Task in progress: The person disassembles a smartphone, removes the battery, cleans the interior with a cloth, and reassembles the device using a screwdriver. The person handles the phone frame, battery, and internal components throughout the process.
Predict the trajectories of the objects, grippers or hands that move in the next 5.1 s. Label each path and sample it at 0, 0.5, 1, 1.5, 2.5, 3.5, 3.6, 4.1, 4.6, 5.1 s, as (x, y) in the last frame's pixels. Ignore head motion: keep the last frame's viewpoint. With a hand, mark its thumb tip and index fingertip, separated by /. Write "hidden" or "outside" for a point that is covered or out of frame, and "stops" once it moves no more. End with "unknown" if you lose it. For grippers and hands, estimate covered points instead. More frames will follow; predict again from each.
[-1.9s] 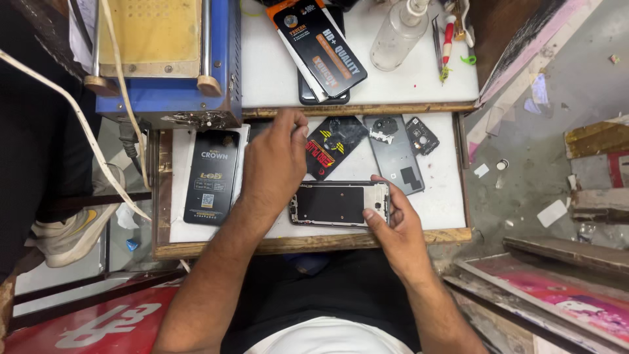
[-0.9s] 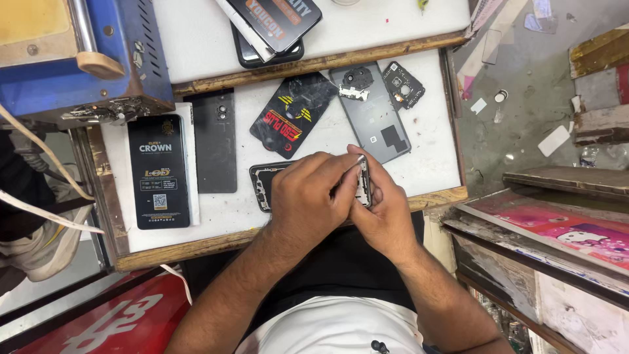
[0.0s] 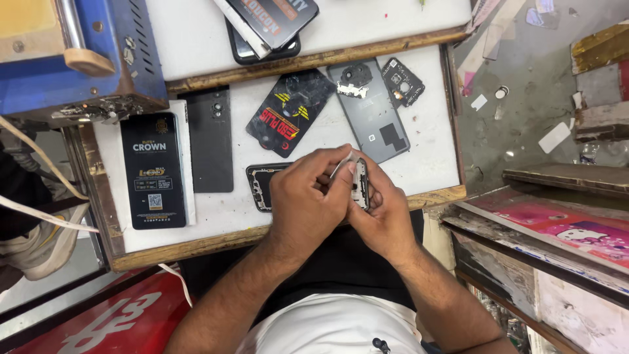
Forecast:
opened smartphone frame: (307, 185) (305, 185) (305, 185) (306, 187) (309, 228) (314, 279) (313, 276) (302, 270) (322, 248) (321, 192)
small razor blade: (343, 164) (341, 168) (340, 170) (341, 174) (305, 224) (320, 265) (318, 259) (293, 262) (315, 244) (265, 179)
left hand: (351, 163)/(348, 146) (351, 168)/(349, 148) (348, 170)/(347, 150) (355, 172)/(353, 156) (308, 240)/(294, 231) (315, 291)/(296, 278) (317, 282)/(298, 273) (297, 278)/(281, 272) (316, 263)/(294, 261) (269, 181)/(265, 165)
right hand: (345, 197)/(352, 154) (343, 195)/(349, 151) (346, 197)/(352, 154) (346, 199)/(352, 152) (349, 230)/(349, 178) (362, 249)/(346, 237) (357, 252)/(345, 233) (477, 211)/(471, 217) (368, 217)/(356, 209) (351, 216)/(352, 191)

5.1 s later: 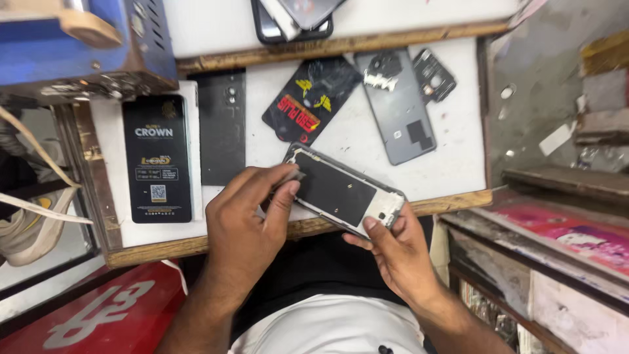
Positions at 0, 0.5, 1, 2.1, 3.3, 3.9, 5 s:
opened smartphone frame: (339, 193) (342, 201) (342, 204) (329, 195) (323, 193) (349, 214) (358, 183)
small razor blade: (293, 178) (299, 168) (326, 188) (359, 212) hidden hidden (254, 143)
left hand: (297, 181)/(293, 164) (296, 170)/(290, 144) (326, 182)/(322, 164) (366, 210)/(360, 206) (376, 222)/(370, 214) (300, 163)/(290, 136) (339, 177)/(340, 156)
right hand: (371, 219)/(371, 193) (367, 231)/(373, 204) (363, 237)/(377, 206) (355, 237)/(370, 203) (352, 237)/(365, 201) (385, 229)/(379, 199) (379, 203)/(372, 166)

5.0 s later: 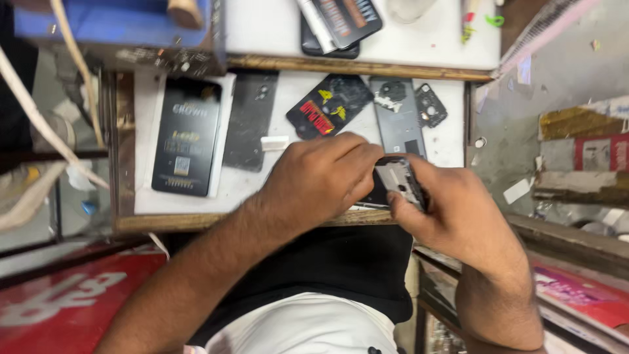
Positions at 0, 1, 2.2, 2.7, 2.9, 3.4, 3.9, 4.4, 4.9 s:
opened smartphone frame: (378, 183) (372, 181) (374, 174) (370, 172) (367, 173) (376, 172) stops
left hand: (369, 172)/(374, 154) (373, 164)/(369, 152) (378, 150)/(369, 140) (359, 152)/(348, 146) (315, 163)/(306, 155) (396, 139)/(380, 130) (381, 143)/(370, 137) (395, 141)/(380, 136) (382, 150)/(371, 144)
right hand: (395, 201)/(392, 170) (394, 197)/(391, 169) (395, 186)/(398, 173) (397, 181)/(397, 169) (398, 180)/(398, 169) (401, 178)/(400, 164) (397, 178)/(396, 166) (394, 180)/(396, 168) (391, 183)/(395, 174)

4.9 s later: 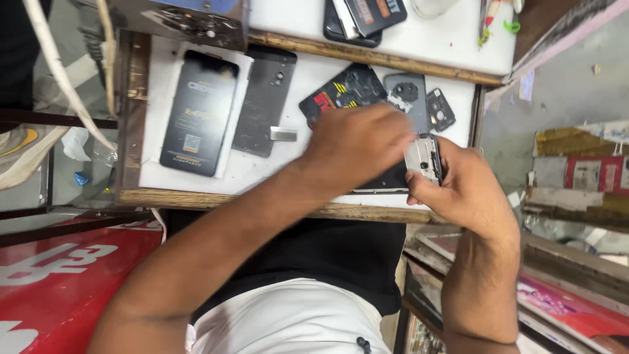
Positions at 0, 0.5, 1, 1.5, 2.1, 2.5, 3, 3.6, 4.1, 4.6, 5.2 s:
opened smartphone frame: (395, 167) (391, 171) (409, 215) (409, 209) (412, 183) (415, 183) (418, 184) (424, 179) (445, 176) (448, 206) (448, 200)
left hand: (407, 140)/(397, 134) (304, 141)/(301, 140) (310, 153)/(303, 159) (344, 166)/(328, 157) (336, 174)/(358, 172) (345, 170)/(343, 152) (347, 170)/(343, 159) (368, 301)/(368, 296) (363, 228)/(357, 220) (409, 191)/(402, 162) (414, 186)/(404, 152)
right hand: (410, 176)/(414, 167) (424, 185)/(422, 169) (452, 228)/(439, 219) (452, 224)/(438, 208) (447, 209)/(439, 188) (443, 213)/(434, 198) (446, 213)/(448, 196) (451, 212)/(456, 195) (468, 214)/(475, 191) (461, 241)/(466, 213) (462, 239)/(472, 218)

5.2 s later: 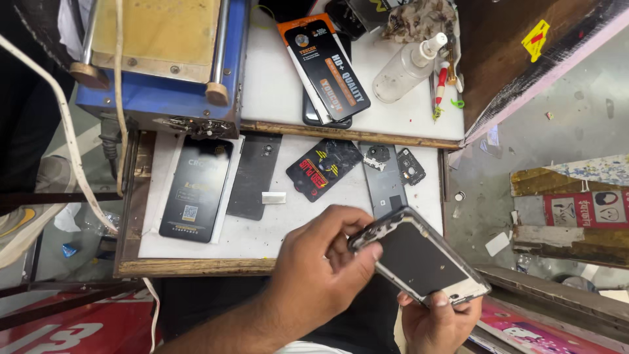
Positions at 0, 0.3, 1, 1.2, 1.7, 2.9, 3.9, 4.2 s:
opened smartphone frame: (417, 258) (421, 240) (387, 253) (392, 250) (391, 245) (376, 224) (392, 225) (392, 216)
stained patterned cloth: (421, 22) (421, 22) (421, 22) (421, 22) (421, 22) (394, 254) (373, 221) (380, 271)
left hand: (379, 253)/(369, 223) (359, 235)/(351, 206) (367, 252)/(366, 251) (357, 132)/(343, 126) (416, 17)/outside (391, 288)/(403, 269) (356, 240)/(362, 233) (380, 288)/(377, 284)
right hand: (439, 291)/(447, 270) (440, 278)/(445, 257) (435, 250)/(372, 227) (437, 246)/(383, 220) (425, 236)/(380, 214) (426, 228)/(363, 208) (422, 234)/(377, 204) (431, 222)/(383, 183)

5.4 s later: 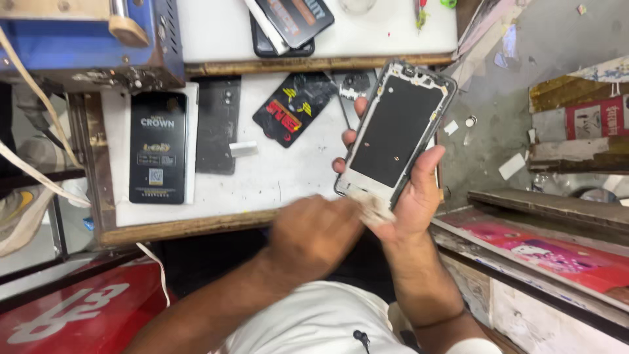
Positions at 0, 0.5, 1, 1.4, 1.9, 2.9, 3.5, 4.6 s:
opened smartphone frame: (396, 138) (405, 140) (416, 136) (421, 142) (458, 153) (444, 156) (425, 211) (454, 185)
stained patterned cloth: (370, 208) (328, 189) (352, 219) (372, 244) (367, 279) (346, 282) (342, 267) outside
left hand: (354, 218)/(356, 204) (325, 204)/(328, 191) (377, 238)/(380, 222) (378, 224)/(376, 221) (377, 248)/(374, 237) (357, 253)/(353, 257) (360, 221)/(365, 219) outside
right hand: (450, 147)/(391, 100) (466, 150)/(408, 101) (467, 169)/(415, 103) (469, 179)/(420, 108) (496, 214)/(461, 123) (450, 223)/(444, 126) (420, 268)/(415, 153) (518, 205)/(449, 142)

